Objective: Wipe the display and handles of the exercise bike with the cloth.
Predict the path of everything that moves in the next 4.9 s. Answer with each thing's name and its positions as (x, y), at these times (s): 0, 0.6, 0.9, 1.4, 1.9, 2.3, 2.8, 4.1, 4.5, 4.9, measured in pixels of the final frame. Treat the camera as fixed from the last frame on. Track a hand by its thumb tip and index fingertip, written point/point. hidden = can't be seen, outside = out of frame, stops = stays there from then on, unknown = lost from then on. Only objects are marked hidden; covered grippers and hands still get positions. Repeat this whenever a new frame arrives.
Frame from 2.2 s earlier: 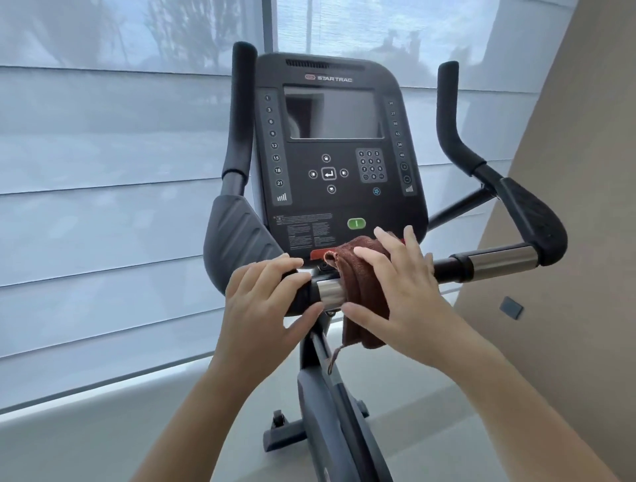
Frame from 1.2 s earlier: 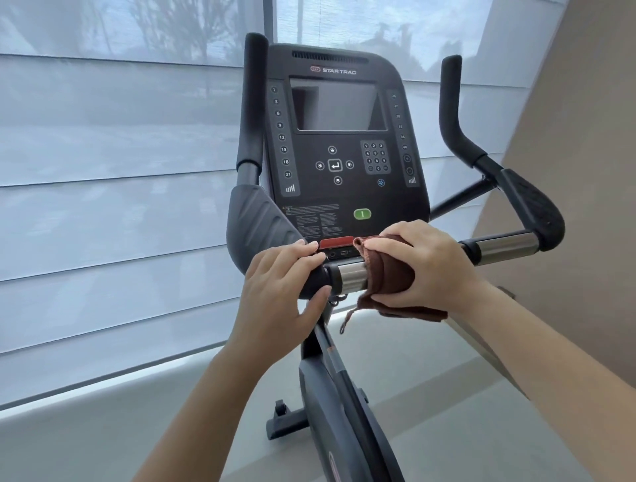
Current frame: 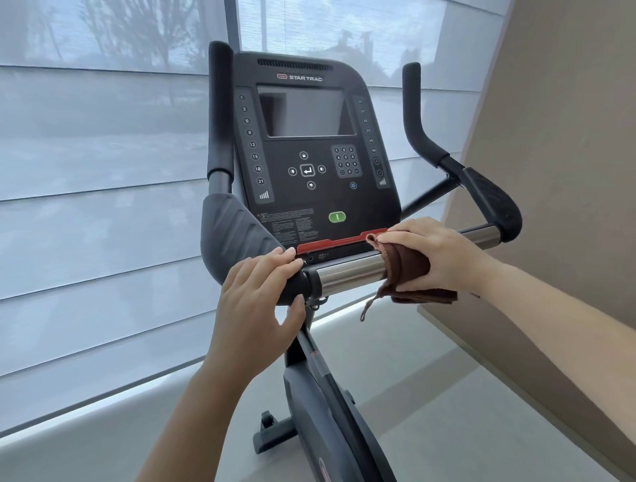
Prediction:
brown cloth: (409, 268) (415, 248) (468, 252) (479, 245) (481, 246) (474, 252) (480, 243) (453, 253) (469, 254) (444, 262)
left hand: (299, 292)/(300, 264) (408, 275)/(408, 248) (422, 265)/(417, 238) (430, 251)/(420, 245) (421, 250)/(419, 248) (417, 250)/(419, 247) (418, 248)/(418, 247) (419, 245)/(418, 247) (421, 256)/(421, 251) (421, 297)/(427, 280)
right hand: (392, 287)/(377, 236) (402, 244)/(400, 238) (461, 222)/(453, 222) (470, 219)/(461, 216) (474, 218)/(465, 220) (452, 219)/(443, 223) (477, 224)/(466, 219) (439, 229)/(431, 225) (448, 225)/(439, 221) (430, 248)/(424, 227)

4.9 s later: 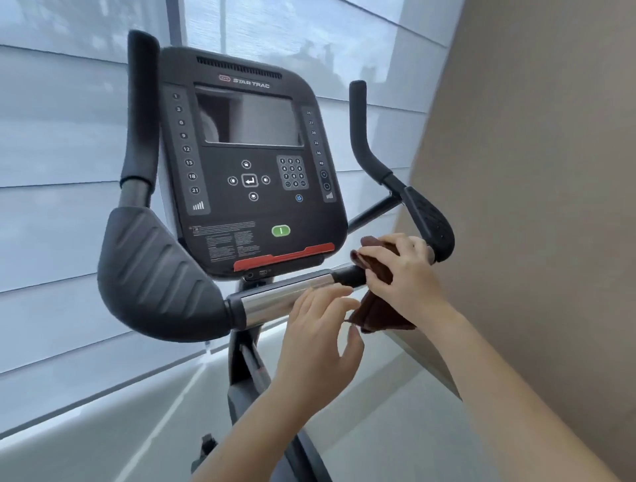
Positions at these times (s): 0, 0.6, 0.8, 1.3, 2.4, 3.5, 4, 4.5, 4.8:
brown cloth: (382, 286) (406, 465) outside hidden hidden (604, 303) (541, 265) (493, 220) (451, 227)
left hand: (353, 328)/(360, 309) (330, 446)/(346, 418) outside outside unknown
right hand: (368, 271)/(363, 249) (402, 417)/(396, 379) outside/(457, 478) unknown

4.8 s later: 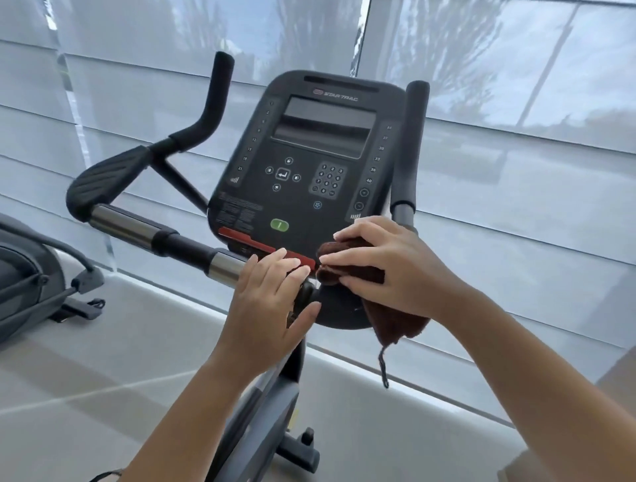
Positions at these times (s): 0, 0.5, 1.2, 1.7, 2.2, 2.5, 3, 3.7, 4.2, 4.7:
brown cloth: (380, 283) (371, 296) (368, 294) (385, 299) (366, 292) (356, 297) (350, 289) (449, 253) (373, 283) (391, 284)
left hand: (313, 295)/(301, 273) (318, 301)/(303, 281) (318, 306)/(307, 280) (317, 308)/(307, 277) (321, 308)/(303, 274) (320, 307)/(302, 273) (320, 306)/(302, 275) (318, 308)/(304, 280) (317, 305)/(303, 277) (316, 301)/(304, 279)
right hand: (340, 278)/(323, 262) (347, 287)/(338, 275) (328, 313)/(316, 303) (362, 317)/(343, 309) (311, 277)/(306, 252) (339, 353)/(314, 244) (321, 325)/(322, 264) (435, 272)/(429, 228) (356, 288)/(352, 266) (383, 286)/(359, 272)

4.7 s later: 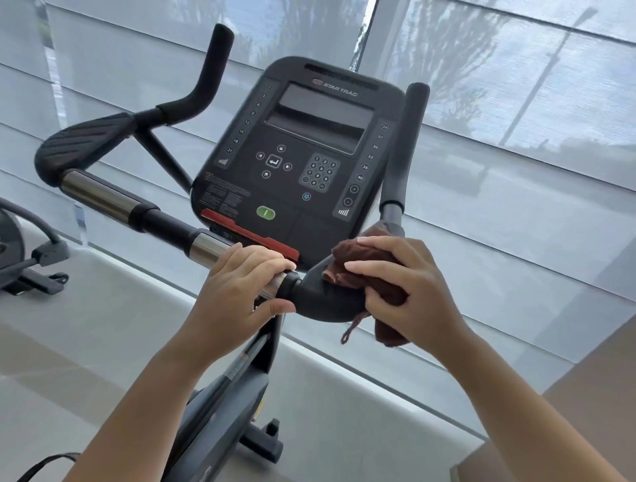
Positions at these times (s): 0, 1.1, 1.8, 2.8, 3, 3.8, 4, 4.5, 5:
brown cloth: (376, 280) (391, 239) (404, 257) (440, 201) (437, 138) (413, 204) (417, 155) (418, 161) (418, 179)
left hand: (300, 291)/(288, 269) (297, 298)/(285, 270) (295, 295)/(284, 271) (376, 204)/(377, 171) (393, 205)/(403, 157) (387, 203)/(397, 176) (387, 203)/(396, 180) (388, 203)/(392, 184) (380, 203)/(385, 186)
right hand: (367, 282)/(346, 266) (370, 232)/(364, 209) (392, 245)/(387, 220) (430, 185)/(442, 157) (430, 123)/(439, 103) (404, 193)/(405, 173) (414, 133)/(422, 114) (414, 139)/(423, 123) (403, 169)/(403, 144)

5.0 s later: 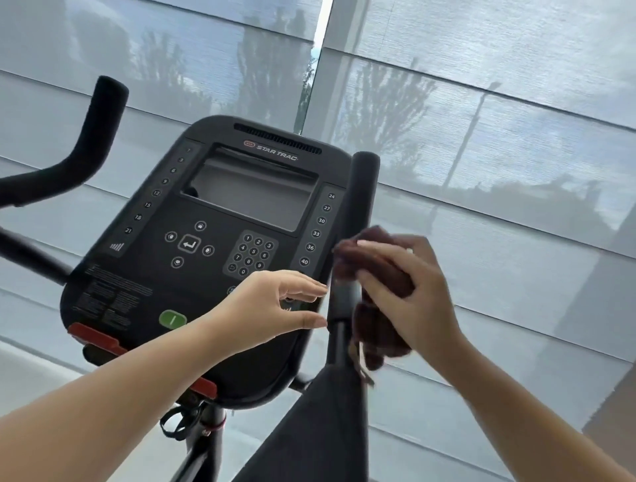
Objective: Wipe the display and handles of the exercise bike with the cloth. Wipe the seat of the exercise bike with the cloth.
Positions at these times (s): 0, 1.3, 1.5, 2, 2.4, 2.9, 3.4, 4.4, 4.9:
brown cloth: (378, 290) (355, 244) (378, 320) (373, 295) (372, 264) (382, 387) outside hidden hidden
left hand: (327, 323)/(333, 291) (301, 294)/(304, 260) (307, 299)/(311, 262) (346, 335)/(352, 291) (350, 335)/(353, 290) (338, 387)/(355, 350) outside/(286, 470) unknown
right hand: (355, 273)/(352, 241) (333, 244)/(327, 229) (351, 305)/(335, 285) (367, 275)/(360, 250) (365, 245)/(362, 222) (357, 358)/(350, 328) outside/(352, 429) unknown

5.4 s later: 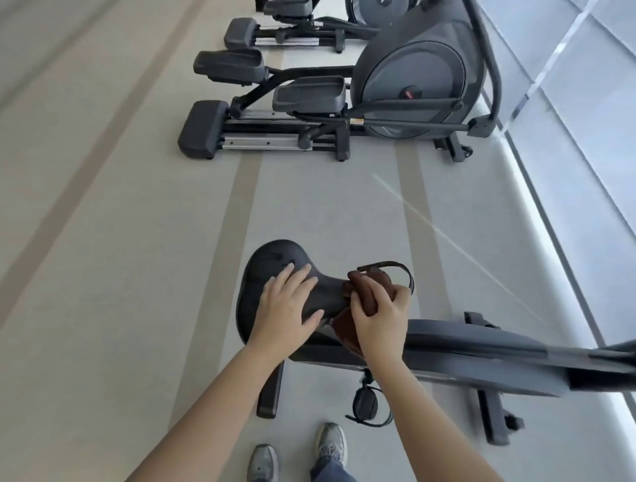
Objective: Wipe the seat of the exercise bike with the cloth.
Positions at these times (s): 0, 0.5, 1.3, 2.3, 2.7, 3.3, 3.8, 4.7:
brown cloth: (362, 306) (362, 302) (344, 283) (345, 281) (330, 272) (348, 282) (358, 293) (351, 302)
left hand: (321, 309)/(314, 277) (301, 310)/(296, 277) (283, 304)/(263, 252) (286, 296)/(266, 254) (284, 294)/(265, 254) (280, 294)/(266, 254) (272, 291)/(267, 254) (243, 309)/(296, 255)
right hand: (352, 293)/(358, 274) (352, 283)/(347, 269) (320, 271)/(309, 258) (329, 278)/(306, 267) (303, 268)/(293, 258) (323, 273)/(308, 262) (350, 281)/(355, 264) (340, 290)/(353, 275)

